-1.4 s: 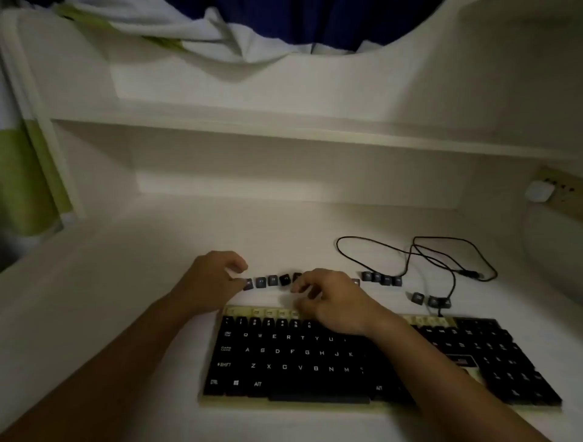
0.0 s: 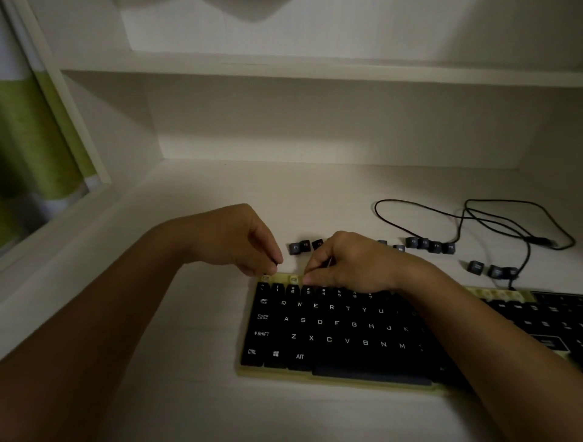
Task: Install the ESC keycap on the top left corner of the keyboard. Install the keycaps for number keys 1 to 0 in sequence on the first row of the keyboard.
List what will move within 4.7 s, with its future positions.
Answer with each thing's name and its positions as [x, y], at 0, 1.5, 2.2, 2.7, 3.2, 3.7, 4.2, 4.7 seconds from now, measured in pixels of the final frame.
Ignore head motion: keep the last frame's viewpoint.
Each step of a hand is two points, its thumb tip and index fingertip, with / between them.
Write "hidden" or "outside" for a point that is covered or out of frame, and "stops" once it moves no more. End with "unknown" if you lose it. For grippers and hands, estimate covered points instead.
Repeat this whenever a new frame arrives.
black F1 keycap: [294, 248] [294, 248] [294, 248] [294, 248] [293, 258] [292, 268] [295, 274] [297, 275]
left hand: [275, 269]/[283, 262] [266, 274]/[273, 275] [266, 273]/[273, 269] [283, 249]/[282, 245] [301, 253]/[297, 247] [293, 268]/[302, 263] [298, 274]/[308, 269] [300, 278]/[308, 272]

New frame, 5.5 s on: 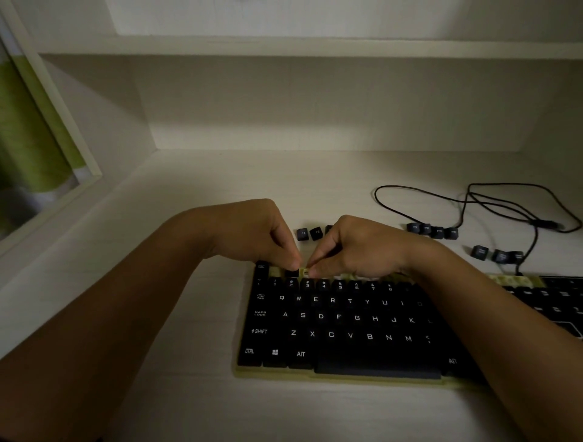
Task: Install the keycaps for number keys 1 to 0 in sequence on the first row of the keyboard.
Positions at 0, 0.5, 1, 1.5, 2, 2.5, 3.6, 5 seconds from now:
black F2 keycap: [302, 234] [302, 234] [302, 234] [302, 234] [302, 234] [304, 233] [320, 259] [312, 268]
left hand: [301, 266]/[305, 262] [290, 264]/[296, 267] [300, 265]/[301, 268] [301, 267]/[303, 270] [297, 269]/[297, 265] [305, 226]/[304, 225] [321, 261]/[327, 253] [320, 261]/[320, 263]
right hand: [305, 271]/[301, 272] [307, 273]/[303, 272] [306, 272]/[303, 270] [306, 272]/[303, 270] [307, 272]/[304, 269] [309, 272]/[304, 270] [327, 268]/[321, 264] [328, 268]/[323, 264]

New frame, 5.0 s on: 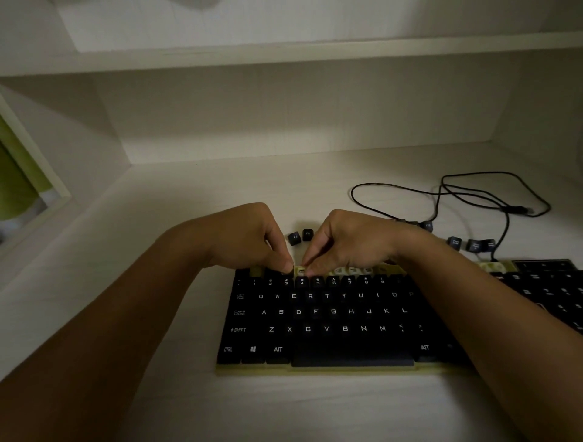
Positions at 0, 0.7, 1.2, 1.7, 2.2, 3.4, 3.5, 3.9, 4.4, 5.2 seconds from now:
black F3 keycap: [294, 238] [294, 238] [294, 238] [295, 240] [290, 243] [302, 275] stops
left hand: [294, 266]/[294, 269] [293, 267]/[293, 271] [292, 270]/[292, 267] [303, 234]/[295, 229] [297, 239]/[297, 237] [309, 266]/[309, 270] [311, 268]/[311, 271] [307, 267]/[309, 272] [306, 266]/[308, 270] [309, 269]/[310, 265]
right hand: [304, 273]/[299, 269] [304, 277]/[299, 273] [304, 277]/[301, 271] [318, 276]/[311, 270] [321, 276]/[310, 270] [318, 276]/[312, 269] [318, 277]/[311, 269] [319, 277]/[311, 269] [318, 277]/[311, 270] [312, 267]/[304, 259]

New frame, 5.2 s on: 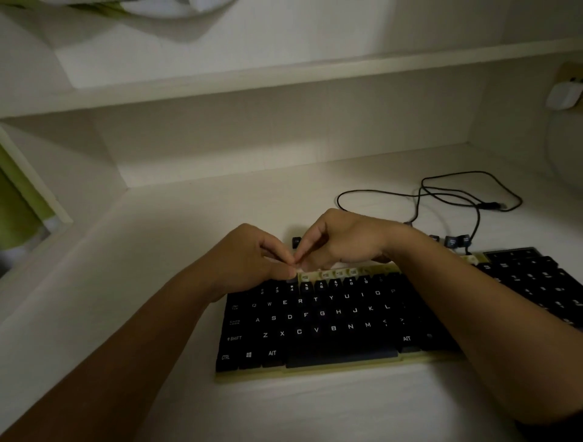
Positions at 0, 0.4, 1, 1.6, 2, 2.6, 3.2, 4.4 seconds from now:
black F4 keycap: [297, 242] [297, 242] [297, 242] [297, 242] [297, 242] [296, 241] [309, 260] [307, 268]
left hand: [297, 273]/[298, 270] [288, 271]/[289, 271] [293, 272]/[296, 268] [292, 275]/[293, 271] [297, 261]/[293, 266] [299, 243]/[304, 231] [310, 260]/[319, 256] [307, 269]/[307, 266]
right hand: [300, 272]/[292, 265] [281, 274]/[284, 272] [295, 280]/[293, 268] [296, 267]/[294, 266] [309, 253]/[308, 258] [323, 278]/[317, 274] [323, 270]/[317, 266] [323, 270]/[318, 265]

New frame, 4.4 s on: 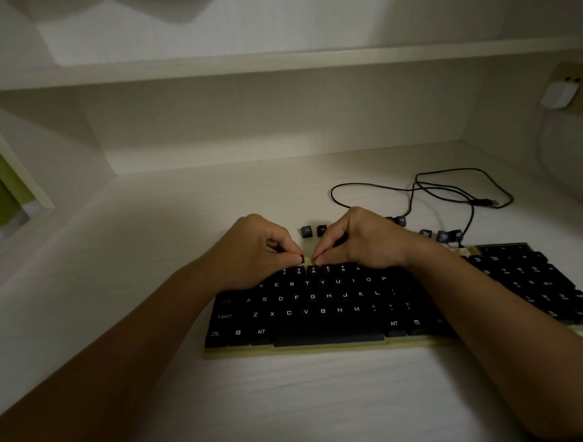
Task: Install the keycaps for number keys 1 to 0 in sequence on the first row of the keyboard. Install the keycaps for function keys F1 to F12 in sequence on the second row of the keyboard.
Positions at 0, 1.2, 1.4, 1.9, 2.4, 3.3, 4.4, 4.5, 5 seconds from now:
black F5 keycap: [306, 231] [306, 231] [306, 231] [310, 231] [315, 231] [315, 253] stops
left hand: [299, 261]/[300, 257] [296, 232]/[301, 230] [303, 237]/[305, 211] [307, 234]/[311, 231] [309, 239]/[328, 227] [312, 255]/[318, 249] [313, 251]/[320, 255] [314, 252]/[319, 259] [307, 250]/[317, 257]
right hand: [315, 261]/[310, 257] [318, 260]/[317, 257] [323, 258]/[323, 257] [333, 260]/[330, 257] [328, 259]/[324, 253] stops

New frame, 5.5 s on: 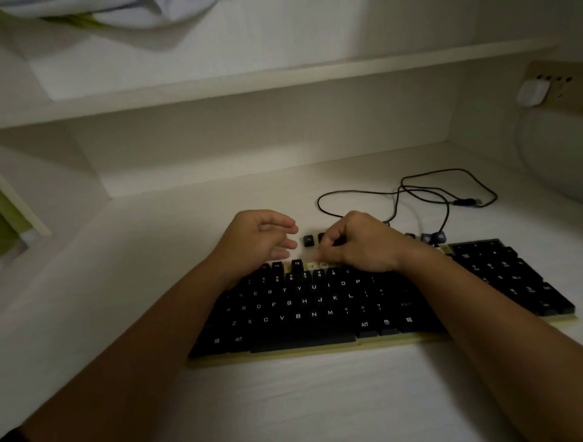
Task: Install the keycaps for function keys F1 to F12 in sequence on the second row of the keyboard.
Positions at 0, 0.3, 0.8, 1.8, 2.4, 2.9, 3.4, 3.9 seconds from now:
black F6 keycap: [309, 241] [309, 241] [311, 247] [315, 260] [314, 263] [314, 264] [314, 264] [312, 269]
left hand: [280, 237]/[295, 227] [298, 238]/[304, 211] [310, 242]/[317, 232] [314, 260]/[320, 255] [314, 260]/[318, 258] [314, 260]/[316, 259] [312, 261]/[315, 262] [315, 262]/[316, 267]
right hand: [311, 254]/[323, 262] [332, 259]/[330, 259] [323, 260]/[325, 263] stops

